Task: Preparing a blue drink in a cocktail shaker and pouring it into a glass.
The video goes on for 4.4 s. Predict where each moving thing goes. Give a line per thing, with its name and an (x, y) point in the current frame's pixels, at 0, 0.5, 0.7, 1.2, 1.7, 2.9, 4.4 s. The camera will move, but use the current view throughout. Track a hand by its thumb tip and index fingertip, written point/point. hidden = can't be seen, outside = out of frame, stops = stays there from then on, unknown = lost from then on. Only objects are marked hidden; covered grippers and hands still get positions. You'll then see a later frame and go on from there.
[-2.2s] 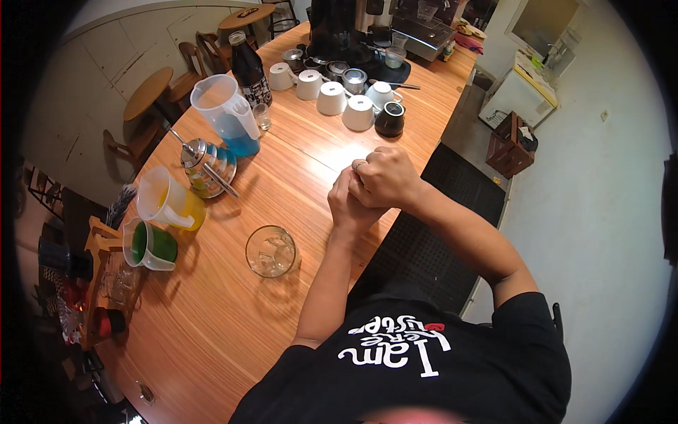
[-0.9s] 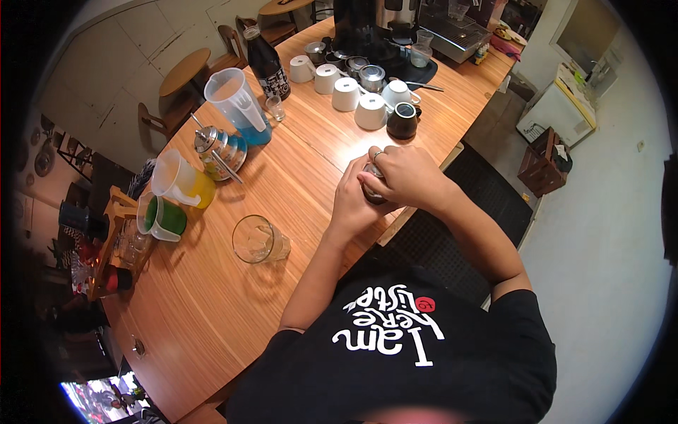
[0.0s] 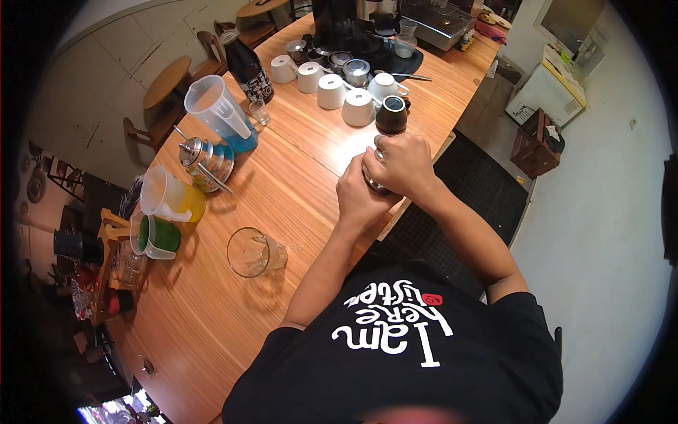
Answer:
steel cocktail shaker: (375, 180) (367, 184) (366, 189) (394, 185) (372, 163) (359, 169) (408, 232)
small steel shaker cap: hidden hidden hidden hidden (379, 138) hidden (423, 203)
left hand: (404, 187)/(374, 153) (393, 199)/(380, 167) (388, 204)/(379, 172) (406, 178)/(380, 160) (396, 172)/(361, 145) (382, 184)/(370, 159) (428, 242)/(422, 216)
right hand: (369, 150)/(383, 154) (368, 171)/(379, 167) (365, 180)/(376, 173) (369, 148)/(399, 156) (367, 137)/(374, 136) (358, 151)/(368, 151) (414, 208)/(421, 202)

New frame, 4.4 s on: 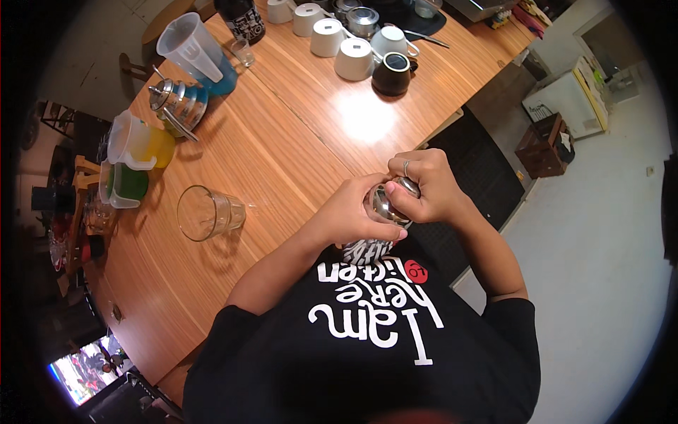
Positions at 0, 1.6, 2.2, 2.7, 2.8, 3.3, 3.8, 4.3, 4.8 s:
steel cocktail shaker: (379, 217) (353, 273) (335, 307) (323, 279) (314, 277) (332, 276) (404, 210) (524, 146) (548, 86)
small steel shaker cap: (405, 188) hidden hidden (334, 257) (320, 254) (337, 257) (405, 189) (526, 131) (548, 72)
left hand: (401, 236)/(401, 201) (362, 283)/(379, 249) (308, 304)/(371, 297) (324, 307)/(344, 251) (317, 303)/(335, 246) (333, 304)/(354, 252) (418, 231)/(413, 179) (534, 163)/(528, 130) (557, 104)/(545, 76)
right hand: (392, 191)/(403, 184) (359, 225)/(374, 222) (335, 291)/(355, 287) (383, 255)/(362, 235) (357, 251)/(356, 244) (361, 277)/(368, 273) (407, 232)/(406, 229) (510, 182)/(516, 151) (543, 107)/(554, 92)

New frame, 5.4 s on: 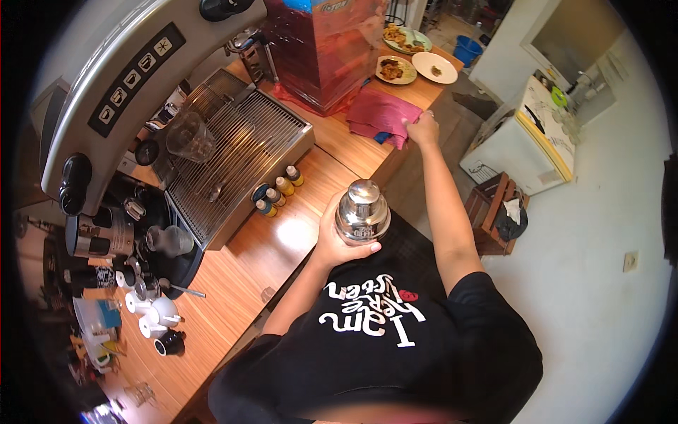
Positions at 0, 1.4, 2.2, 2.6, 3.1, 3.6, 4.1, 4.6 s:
steel cocktail shaker: (362, 217) (399, 200) (405, 196) (408, 193) (402, 205) (401, 226) (409, 189) (362, 137)
small steel shaker cap: (363, 194) hidden (417, 168) (419, 165) (417, 162) (415, 159) (413, 156) (352, 109)
pink cloth: (381, 116) (410, 142) (414, 146) (429, 143) (408, 160) (415, 160) (412, 140) (393, 172)
left hand: (379, 247)/(359, 189) (394, 208)/(407, 174) (420, 228)/(406, 175) (420, 221)/(409, 173) (411, 213)/(407, 175) (413, 204)/(405, 171) (426, 209)/(411, 166) (356, 150)/(372, 140)
right hand: (404, 120)/(419, 120) (423, 158)/(412, 138) (425, 120)/(412, 137) (431, 134)/(420, 132) (433, 174)/(413, 172) (392, 202)/(395, 184) (435, 153)/(415, 132) (388, 221)/(378, 192)

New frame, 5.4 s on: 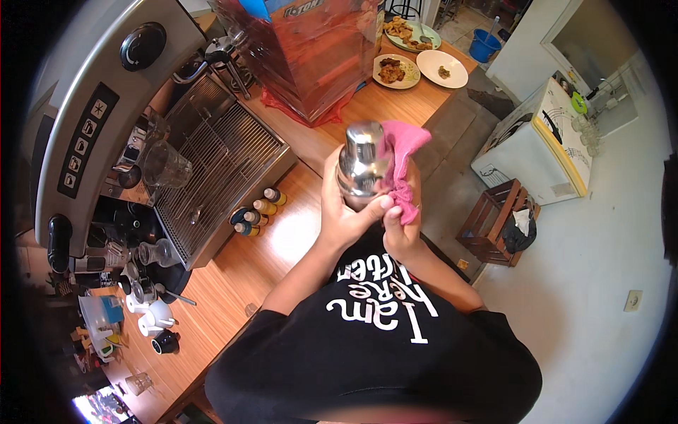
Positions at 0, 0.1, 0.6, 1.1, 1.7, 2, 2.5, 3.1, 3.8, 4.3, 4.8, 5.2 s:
steel cocktail shaker: (363, 172) (364, 173) (351, 193) (347, 270) (353, 355) (348, 412) outside (290, 419) (229, 422) outside outside outside
small steel shaker cap: (364, 140) (367, 141) (328, 156) (359, 234) (381, 322) (372, 395) outside outside outside (222, 400) (216, 379) (179, 370)
pink cloth: (403, 164) (401, 161) (390, 147) (364, 147) stops
left hand: (393, 201)/(352, 145) (388, 201)/(352, 144) (343, 216)/(333, 159) (333, 273)/(363, 230) (362, 382)/(368, 334) outside/(370, 398) outside outside/(295, 407) outside/(245, 418) outside outside/(199, 423) outside/(180, 416)
right hand: (389, 207)/(397, 158) (395, 204)/(389, 156) (411, 133)/(382, 128) (357, 224)/(359, 195) (369, 319)/(391, 320) (361, 394)/(381, 391) outside (293, 411)/(306, 405) (226, 419)/(235, 423) outside (216, 380)/(213, 371) (184, 372)/(174, 367)

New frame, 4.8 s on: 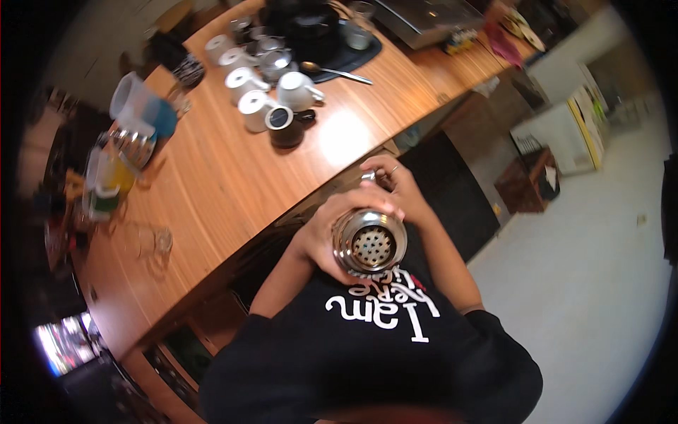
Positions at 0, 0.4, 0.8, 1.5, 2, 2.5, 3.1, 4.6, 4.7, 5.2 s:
steel cocktail shaker: (370, 243) (297, 274) (221, 275) (208, 292) (214, 296) (263, 337) (249, 386) (211, 389) (210, 388) (198, 386)
small steel shaker cap: (372, 178) (266, 194) (245, 194) stops
clear drinking glass: (151, 241) (151, 241) (151, 241) (151, 241) (164, 231) (218, 289) (217, 339) (203, 342) (203, 342) (194, 338)
left hand: (365, 285)/(390, 209) (324, 308)/(289, 240) (242, 297)/(193, 255) (162, 281)/(117, 261) (183, 247)/(150, 212) (229, 316)/(209, 261) (216, 356)/(218, 323) (205, 359)/(198, 328) (205, 359)/(197, 326) (197, 355)/(186, 322)
right hand: (365, 185)/(364, 170) (267, 203)/(257, 188) (242, 271)/(226, 222) (199, 314)/(209, 270) (206, 312)/(213, 276) (252, 339)/(274, 330) (261, 383)/(243, 397) (244, 402)/(186, 385) (242, 402)/(185, 383) (231, 400)/(170, 379)

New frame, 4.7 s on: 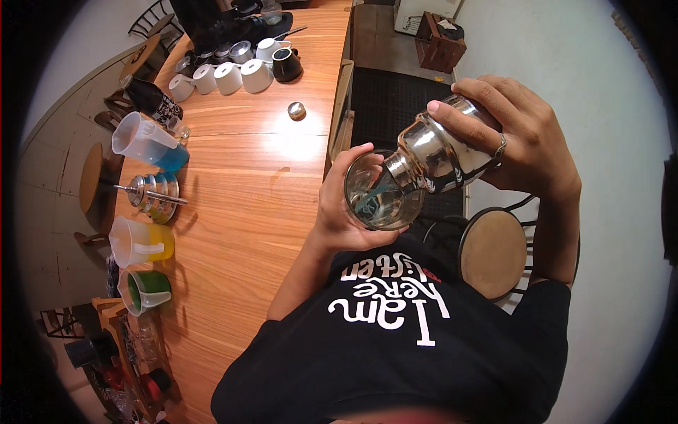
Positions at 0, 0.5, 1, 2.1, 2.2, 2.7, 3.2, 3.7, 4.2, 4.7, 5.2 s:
steel cocktail shaker: (445, 145) (437, 142) (426, 141) (417, 144) (416, 144) (410, 142) (415, 132) (409, 129) (406, 130) (408, 130) (415, 125)
clear drinking glass: (383, 191) (374, 192) (365, 191) (364, 195) (364, 196) (365, 197) (362, 195) (366, 197) (364, 197) (363, 195) (357, 193)
left hand: (402, 225)/(368, 144) (393, 227)/(357, 145) (385, 229)/(348, 144) (382, 232)/(352, 147) (382, 232)/(351, 146) (386, 235)/(355, 147) (382, 233)/(349, 147) (385, 233)/(351, 148) (382, 232)/(349, 147) (382, 232)/(351, 146) (379, 229)/(341, 145)
right hand: (472, 142)/(428, 111) (466, 133)/(417, 108) (455, 132)/(403, 110) (440, 141)/(390, 123) (441, 142)/(391, 124) (436, 130)/(380, 128) (432, 130)/(376, 138) (416, 135)/(359, 152) (411, 132)/(350, 157) (417, 140)/(364, 154) (435, 120)/(403, 102)

